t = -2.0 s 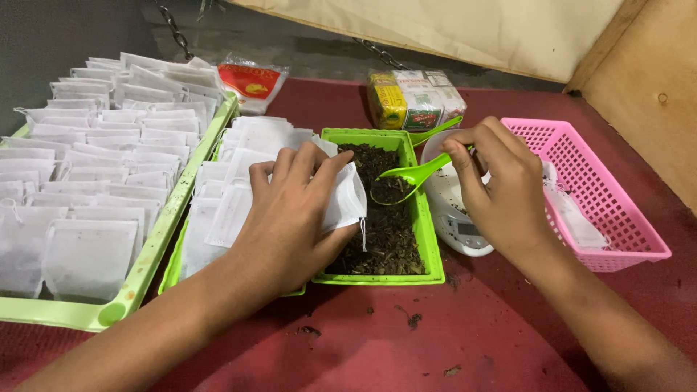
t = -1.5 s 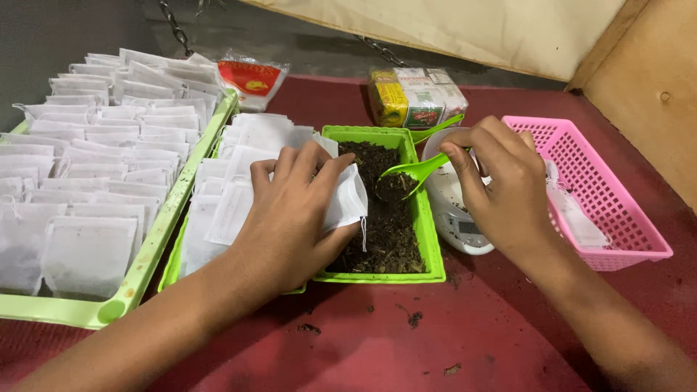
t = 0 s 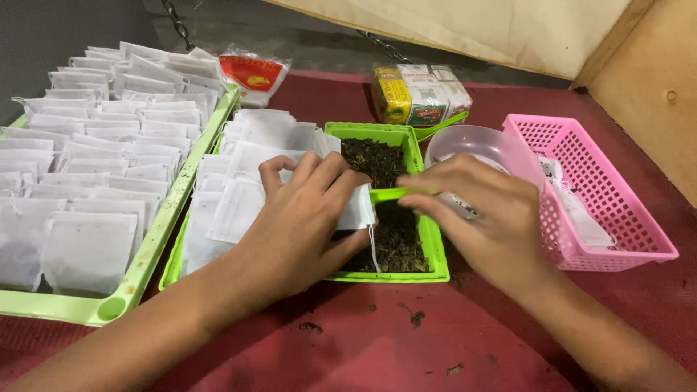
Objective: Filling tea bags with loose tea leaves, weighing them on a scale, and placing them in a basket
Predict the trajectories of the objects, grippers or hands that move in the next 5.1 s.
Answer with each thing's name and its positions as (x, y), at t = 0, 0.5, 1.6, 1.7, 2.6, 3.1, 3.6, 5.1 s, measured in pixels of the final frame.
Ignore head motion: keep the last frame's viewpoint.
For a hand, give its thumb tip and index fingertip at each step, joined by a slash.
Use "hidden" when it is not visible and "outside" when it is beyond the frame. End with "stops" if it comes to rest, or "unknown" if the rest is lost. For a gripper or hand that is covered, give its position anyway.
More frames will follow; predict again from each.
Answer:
green plastic spoon: (381, 195) (381, 168) (466, 199) stops
white drawstring tea bag: (354, 208) (342, 192) (357, 194) (359, 194) (371, 215) (388, 198) (516, 198) (489, 178)
left hand: (370, 234)/(367, 186) (361, 199)/(370, 160) (335, 175)/(394, 172) (352, 182)/(392, 177) (385, 216)/(364, 233) (389, 226)/(402, 181) (472, 204)/(471, 211) (452, 163)/(456, 134)
right hand: (401, 202)/(401, 183) (432, 183)/(457, 188) (388, 211)/(398, 216) (396, 210)/(409, 218) (412, 203)/(410, 188) (422, 187)/(424, 189) (548, 188)/(561, 190) (528, 196)/(524, 186)

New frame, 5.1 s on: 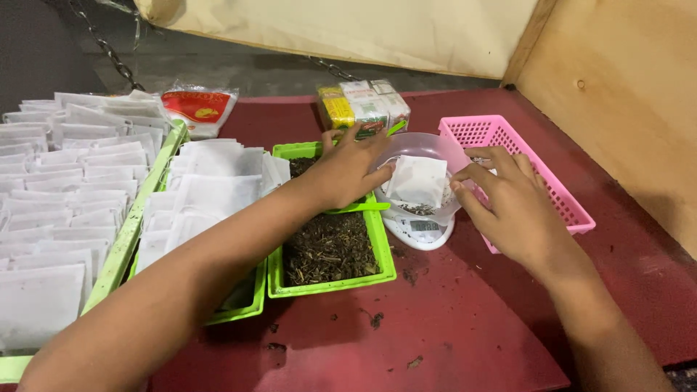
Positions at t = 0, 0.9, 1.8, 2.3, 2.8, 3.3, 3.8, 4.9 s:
left hand: (392, 170)/(393, 143) (389, 167)/(394, 143) (406, 177)/(408, 177) (405, 177)/(413, 173) (406, 177)/(411, 173) (407, 175)/(410, 174) (407, 176)/(407, 177) (403, 178)/(419, 180)
right hand: (460, 192)/(457, 183) (457, 180)/(455, 186) (457, 183)/(459, 189) (457, 186)/(450, 178) (458, 184)/(444, 174) (449, 191)/(434, 183) (441, 199)/(431, 187) (436, 204)/(426, 190)

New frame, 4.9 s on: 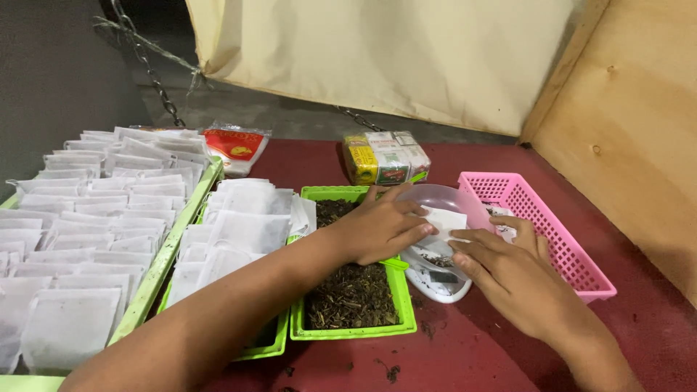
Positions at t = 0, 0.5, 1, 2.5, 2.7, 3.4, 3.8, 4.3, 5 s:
white drawstring tea bag: (442, 230) (442, 230) (430, 218) (242, 302) (235, 305) (246, 309) (199, 296) stops
white drawstring tea bag: hidden hidden hidden (534, 271) (534, 271) (534, 271) (534, 271) (534, 237) (364, 181)
left hand: (424, 230)/(438, 232) (425, 227)/(435, 232) (425, 207)/(431, 197) (210, 283)/(195, 239) (209, 299)/(207, 294) (253, 318)/(257, 293) (422, 260)/(420, 236) (528, 231)/(510, 204) (353, 195)/(337, 190)
right hand: (456, 259)/(445, 243) (453, 261)/(452, 246) (456, 256)/(451, 223) (429, 283)/(416, 266) (428, 282)/(414, 265) (469, 258)/(457, 224) (527, 232)/(525, 267) (558, 225)/(549, 228) (477, 249)/(477, 242)

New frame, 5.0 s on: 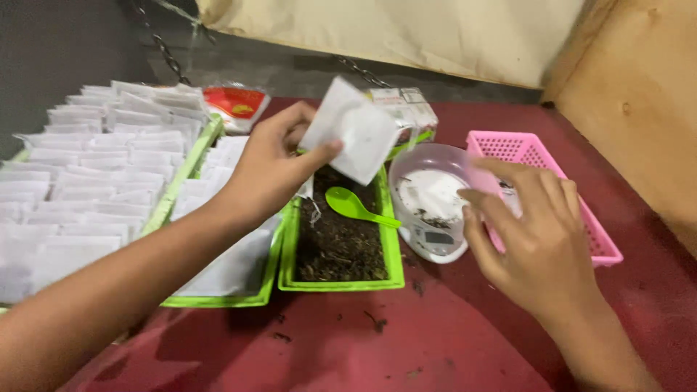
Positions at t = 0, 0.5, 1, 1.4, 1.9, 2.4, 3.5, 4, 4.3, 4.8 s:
white drawstring tea bag: (351, 131) (343, 207) (366, 217) (358, 230) (326, 225) (328, 217) (329, 216) (339, 229) (347, 239) (348, 238)
left hand: (343, 148)/(327, 143) (323, 190)/(333, 201) (338, 227)/(329, 238) (338, 232)/(318, 236) (333, 226)/(320, 226) (318, 211)/(323, 210) (317, 194)/(300, 221) (316, 211)/(303, 161) (356, 280)/(366, 217) (360, 268)/(342, 235)
right hand: (470, 205)/(470, 198) (388, 225)/(393, 201) (393, 227)/(402, 239) (387, 232)/(399, 238) (377, 238)/(379, 227) (380, 232)/(377, 220) (366, 243)/(382, 234) (385, 249)/(394, 226) (387, 245)/(386, 241) (377, 248)/(381, 241)

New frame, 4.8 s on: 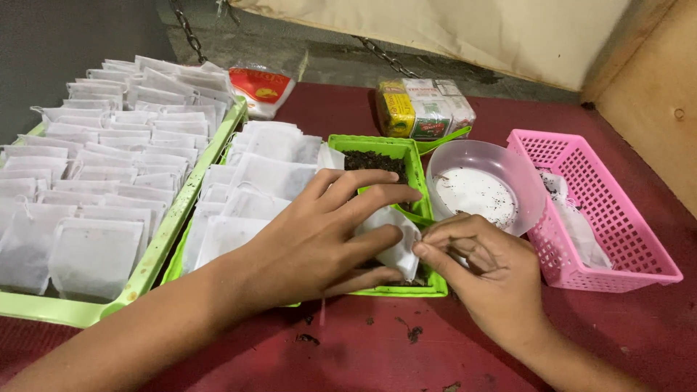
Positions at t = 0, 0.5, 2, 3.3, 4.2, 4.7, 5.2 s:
white drawstring tea bag: (394, 241) (392, 252) (404, 248) (383, 262) (410, 219) (414, 224) (409, 229)
left hand: (411, 277)/(391, 238) (409, 298)/(379, 252) (396, 294)/(430, 212) (368, 286)/(417, 223) (345, 211)/(350, 193) (351, 207)/(367, 197) (359, 196)/(355, 205)
right hand: (420, 252)/(426, 246) (412, 273)/(415, 264) (417, 264)/(416, 241) (405, 265)/(402, 249) (454, 236)/(432, 223) (463, 236)/(430, 231) (461, 240)/(427, 236)

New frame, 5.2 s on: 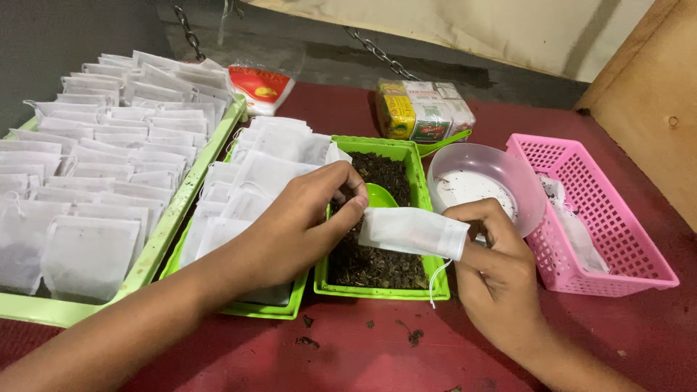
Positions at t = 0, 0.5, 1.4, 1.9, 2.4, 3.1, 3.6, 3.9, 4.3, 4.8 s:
green plastic spoon: (386, 201) (386, 201) (386, 201) hidden hidden (410, 221) (405, 205) (407, 225) (408, 229) (413, 231)
white drawstring tea bag: (414, 232) (412, 236) (413, 229) (406, 219) (403, 244) (375, 214) (370, 210) stops
left hand: (365, 197)/(361, 206) (359, 186)/(355, 199) (365, 195)/(371, 192) (353, 173)/(358, 158) (398, 285)/(442, 218) (378, 246)/(391, 172) (374, 237)/(389, 163) (362, 237)/(387, 170) (367, 241)/(388, 179) (374, 239)/(390, 172)
right hand: (465, 243)/(432, 239) (449, 242)/(430, 230) (463, 238)/(437, 241) (458, 240)/(433, 224) (422, 255)/(415, 247) (425, 237)/(434, 231) (445, 228)/(432, 210) (447, 232)/(441, 232) (453, 238)/(428, 219) (448, 227)/(428, 224)

